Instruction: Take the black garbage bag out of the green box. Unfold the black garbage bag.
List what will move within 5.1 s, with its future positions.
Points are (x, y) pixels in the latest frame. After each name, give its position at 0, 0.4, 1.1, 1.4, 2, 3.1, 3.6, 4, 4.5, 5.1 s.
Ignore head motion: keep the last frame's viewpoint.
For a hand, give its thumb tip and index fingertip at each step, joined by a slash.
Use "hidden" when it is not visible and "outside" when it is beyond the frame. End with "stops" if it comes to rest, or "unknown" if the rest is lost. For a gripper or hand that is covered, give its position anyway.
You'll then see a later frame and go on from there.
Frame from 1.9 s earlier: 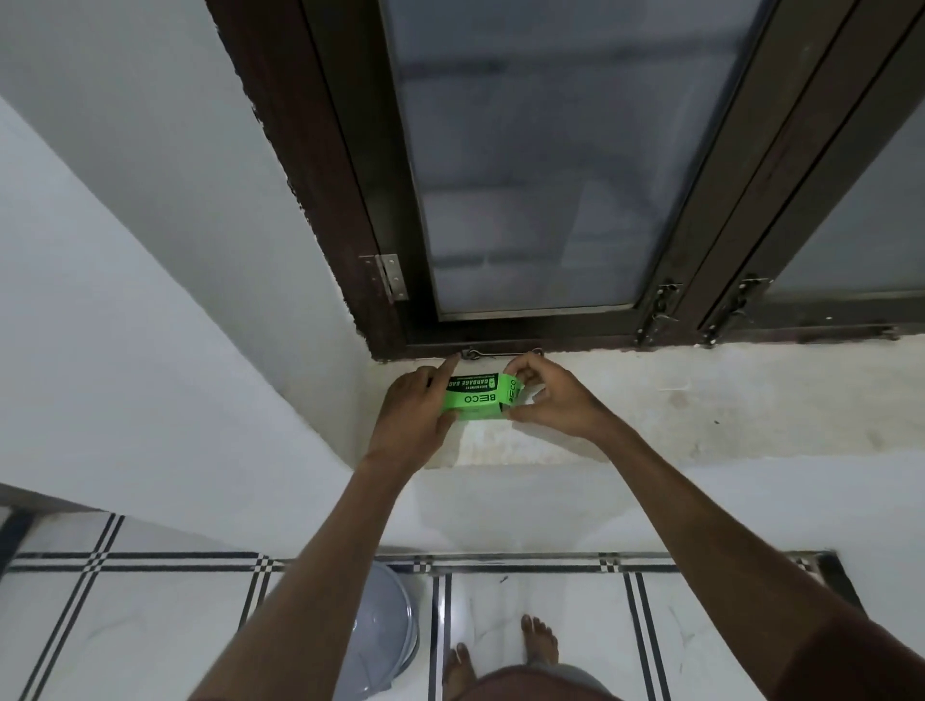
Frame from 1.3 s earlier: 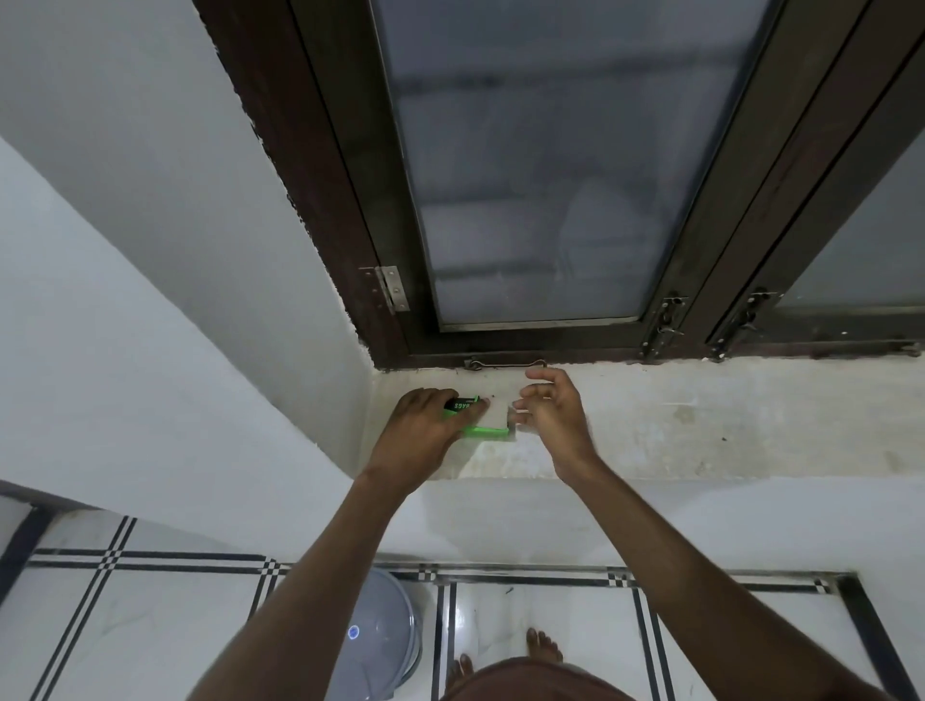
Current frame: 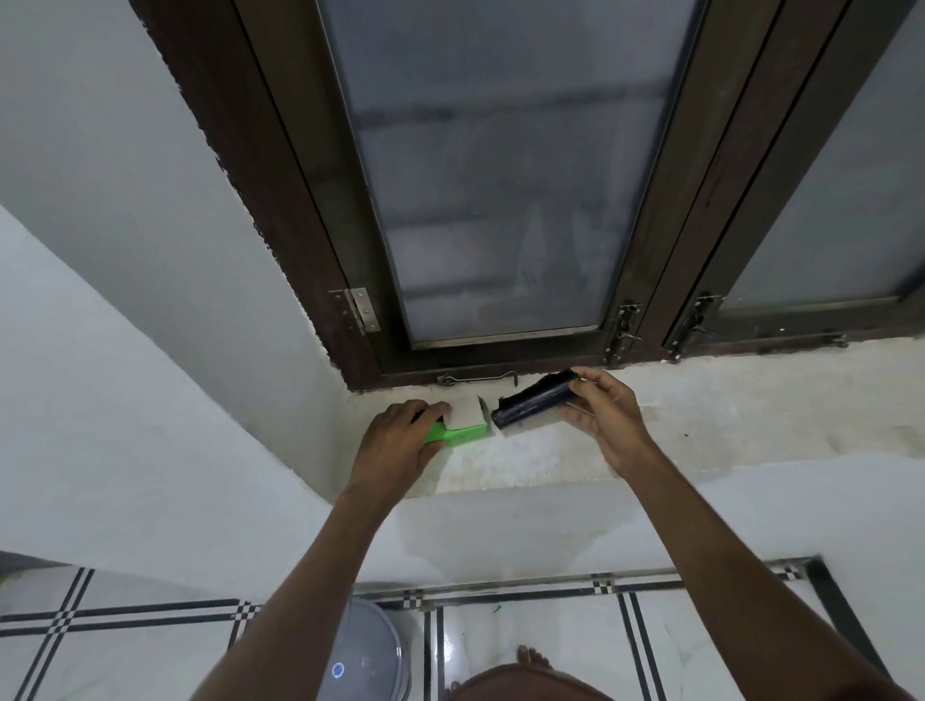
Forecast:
green garbage bag box: (441, 429) (418, 423) stops
roll of black garbage bags: (535, 399) (524, 422) (566, 444) (566, 441) (591, 387) (603, 399) (609, 399) (593, 394) stops
black garbage bag: hidden hidden (499, 406) (501, 405) (508, 415) (526, 406) (524, 407) (530, 415) (522, 399) (515, 400)
left hand: (437, 448)/(444, 412) (522, 409)/(506, 401) (462, 384)/(467, 382) (458, 377)/(462, 376) (428, 348)/(449, 370) (484, 365)/(502, 379) (469, 368)/(486, 369) (546, 399)/(525, 402) (491, 376)/(502, 374) (515, 376)/(506, 379)
right hand: (572, 386)/(565, 374) (552, 383)/(549, 365) (543, 403)/(538, 406) (539, 393)/(525, 412) (559, 381)/(565, 371) (576, 369)/(568, 367) (586, 350)/(572, 361) (560, 364)/(554, 364) (559, 370)/(551, 371) (572, 368)/(558, 372)

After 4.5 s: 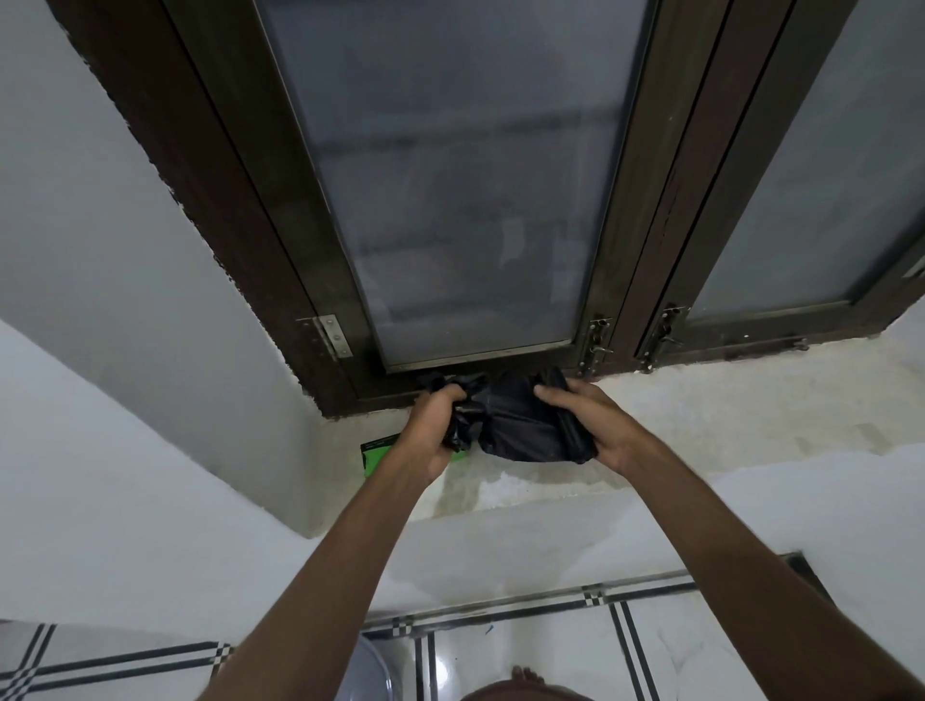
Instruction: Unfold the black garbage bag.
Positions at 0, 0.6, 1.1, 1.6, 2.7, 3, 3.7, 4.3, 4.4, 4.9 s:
roll of black garbage bags: (568, 415) (565, 413) (565, 395) (565, 386) (611, 386) (573, 390) (728, 402) (842, 436) (859, 449) (824, 447)
black garbage bag: (499, 419) (492, 420) (514, 422) (517, 413) (487, 416) (509, 421) (433, 363) (689, 404) (724, 410) (719, 425)
left hand: (467, 397)/(478, 395) (490, 396)/(482, 398) (507, 405)/(506, 398) (525, 389)/(519, 398) (479, 399)/(482, 404) (499, 396)/(504, 401) (429, 349)/(432, 355) (717, 389)/(692, 396) (768, 390)/(713, 399) (699, 437)/(687, 419)
right hand: (534, 388)/(527, 388) (546, 385)/(533, 389) (536, 387)/(538, 366) (540, 378)/(542, 358) (616, 352)/(595, 343) (557, 381)/(552, 370) (724, 410)/(737, 405) (839, 410)/(831, 406) (855, 421)/(846, 419) (828, 423)/(816, 419)

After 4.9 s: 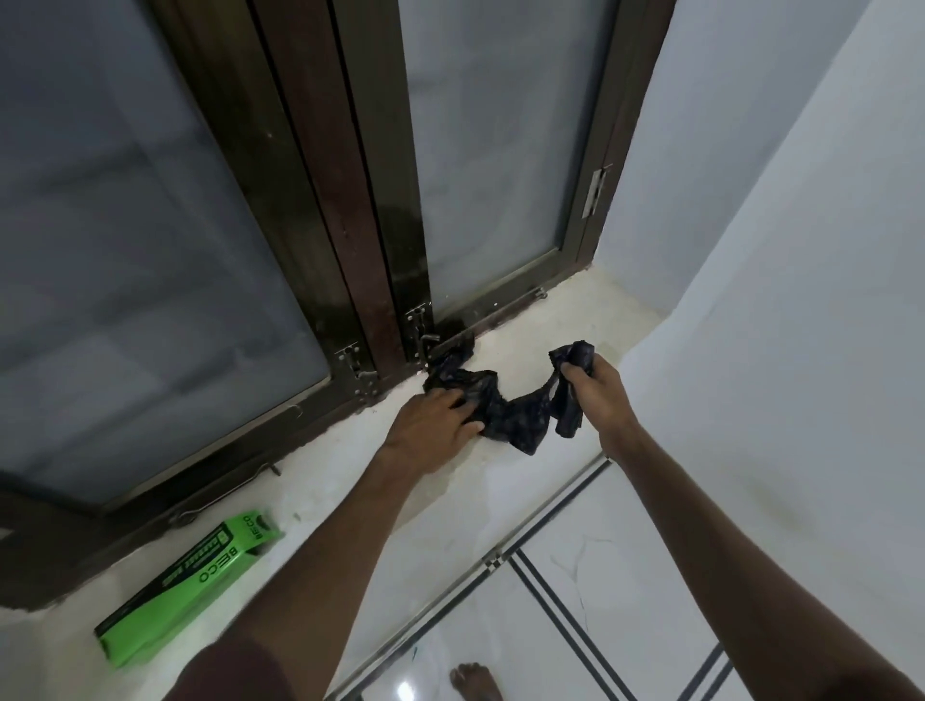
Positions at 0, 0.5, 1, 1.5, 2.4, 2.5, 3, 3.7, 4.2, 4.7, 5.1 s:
green garbage bag box: (185, 588) (185, 588) (185, 588) (197, 599) (174, 603) (182, 598) (190, 589) (192, 591) (206, 581) (229, 559) (231, 558)
roll of black garbage bags: (571, 386) (536, 369) (447, 418) (322, 484) hidden hidden hidden hidden hidden hidden hidden
black garbage bag: (488, 405) (463, 443) (463, 443) (463, 443) (463, 443) (463, 443) (463, 443) (463, 443) (463, 443) (477, 410) (486, 426)
left hand: (480, 420)/(473, 402) (411, 439)/(416, 418) (300, 509)/(281, 479) (257, 583)/(246, 533) (260, 576)/(214, 526) (262, 581)/(222, 520) (260, 577)/(226, 512) (264, 575)/(230, 513) (269, 561)/(242, 509) (295, 541)/(274, 498) (305, 545)/(270, 489)
right hand: (566, 366)/(560, 364) (525, 356)/(526, 349) (436, 403)/(439, 390) (328, 481)/(337, 453) (277, 516)/(256, 522) (272, 497)/(256, 530) (264, 538)/(278, 503) (264, 532)/(264, 532) (282, 533)/(263, 533) (460, 447)/(445, 433) (408, 467)/(395, 457)

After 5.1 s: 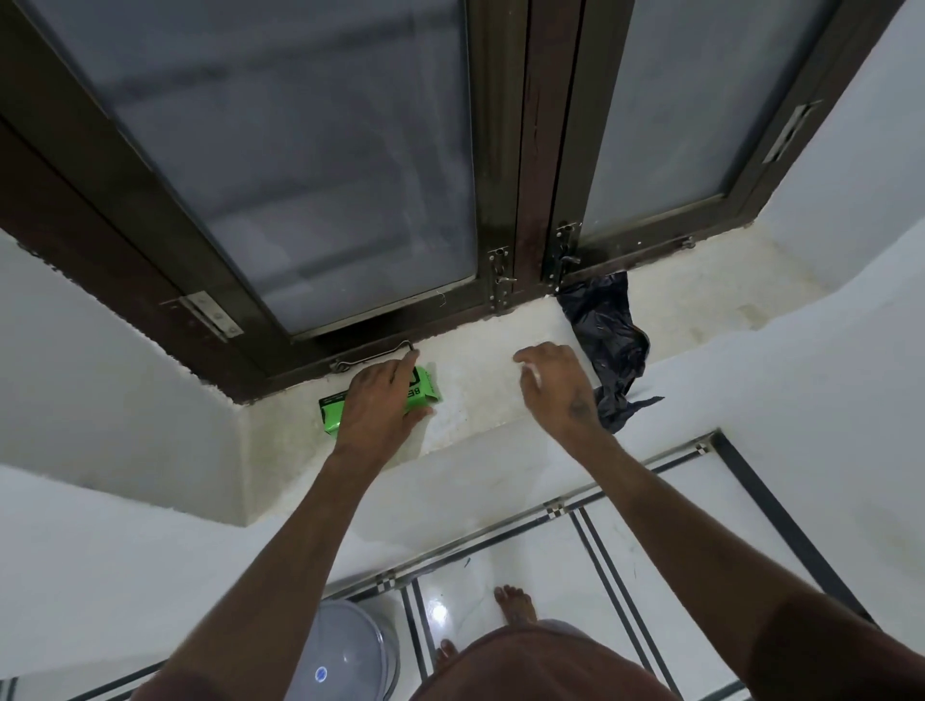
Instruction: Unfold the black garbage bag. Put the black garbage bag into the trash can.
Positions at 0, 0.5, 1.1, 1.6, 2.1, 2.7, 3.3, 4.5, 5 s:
black garbage bag: (613, 348) (613, 348) (613, 348) (610, 341) (556, 442) outside outside outside outside
left hand: (433, 410)/(412, 358) (417, 415)/(403, 377) (433, 416)/(421, 374) (469, 397)/(453, 351) (518, 387)/(524, 391) (333, 667)/(341, 682) outside outside outside
right hand: (529, 370)/(518, 360) (435, 392)/(425, 387) (448, 402)/(442, 389) (608, 350)/(607, 335) (560, 441)/(566, 426) (546, 614)/(547, 616) outside outside outside

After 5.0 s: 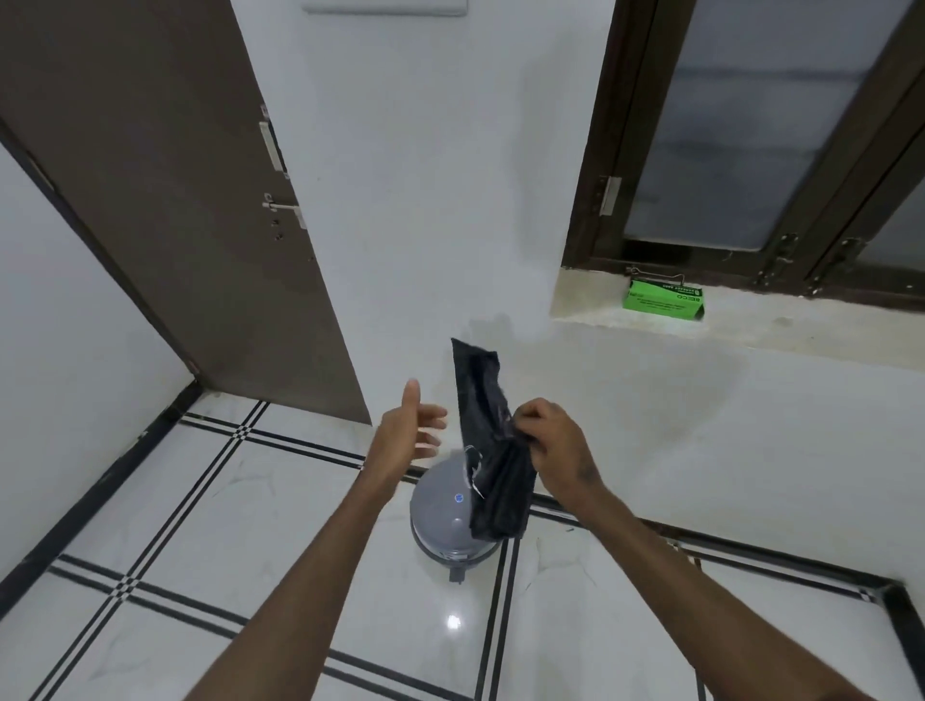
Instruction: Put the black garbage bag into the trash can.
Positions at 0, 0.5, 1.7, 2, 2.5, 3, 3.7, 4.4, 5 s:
black garbage bag: (493, 445) (503, 483) (481, 505) (490, 474) (488, 453) (484, 453) (486, 580) (499, 580) (478, 486)
left hand: (412, 381)/(447, 416) (493, 453)/(483, 444) (492, 475)/(479, 484) (404, 453)/(401, 459) (393, 472)/(416, 458) (398, 434)/(398, 424) (382, 560)/(378, 553) (382, 582)/(386, 573) (376, 533)/(375, 526)
right hand: (535, 441)/(516, 434) (537, 481)/(522, 457) (495, 462)/(494, 459) (549, 441)/(537, 435) (564, 454)/(541, 449) (552, 421)/(547, 416) (594, 550)/(569, 567) (607, 569)/(599, 572) (566, 474)/(554, 473)

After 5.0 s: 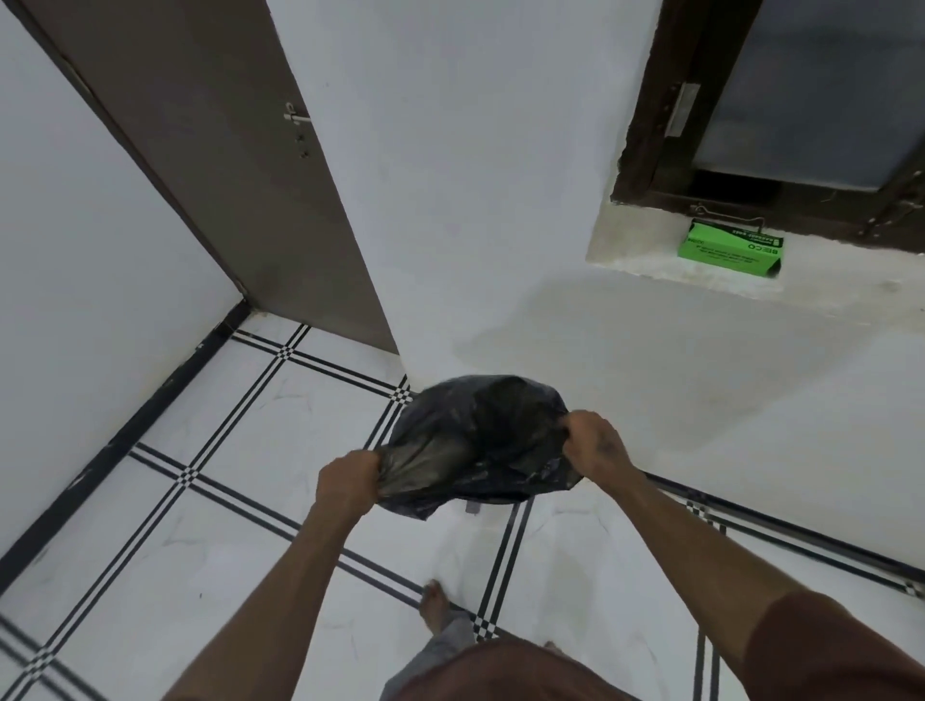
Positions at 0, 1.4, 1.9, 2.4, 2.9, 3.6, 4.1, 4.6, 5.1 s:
black garbage bag: (474, 442) (403, 373) (420, 390) (438, 433) (452, 413) (472, 421) (481, 439) (485, 425) (486, 427)
left hand: (370, 475)/(371, 467) (303, 377)/(310, 363) (312, 377)/(320, 368) (336, 441)/(345, 432) (358, 398)/(372, 390) (415, 426)/(415, 423) (420, 428)/(427, 415) (422, 413)/(439, 401) (429, 413)/(434, 402)
right hand: (575, 439)/(563, 436) (500, 349)/(506, 344) (525, 384)/(529, 368) (517, 462)/(518, 460) (521, 408)/(542, 378) (522, 433)/(527, 417) (534, 448)/(534, 433) (541, 424)/(526, 415) (525, 419)/(521, 426)

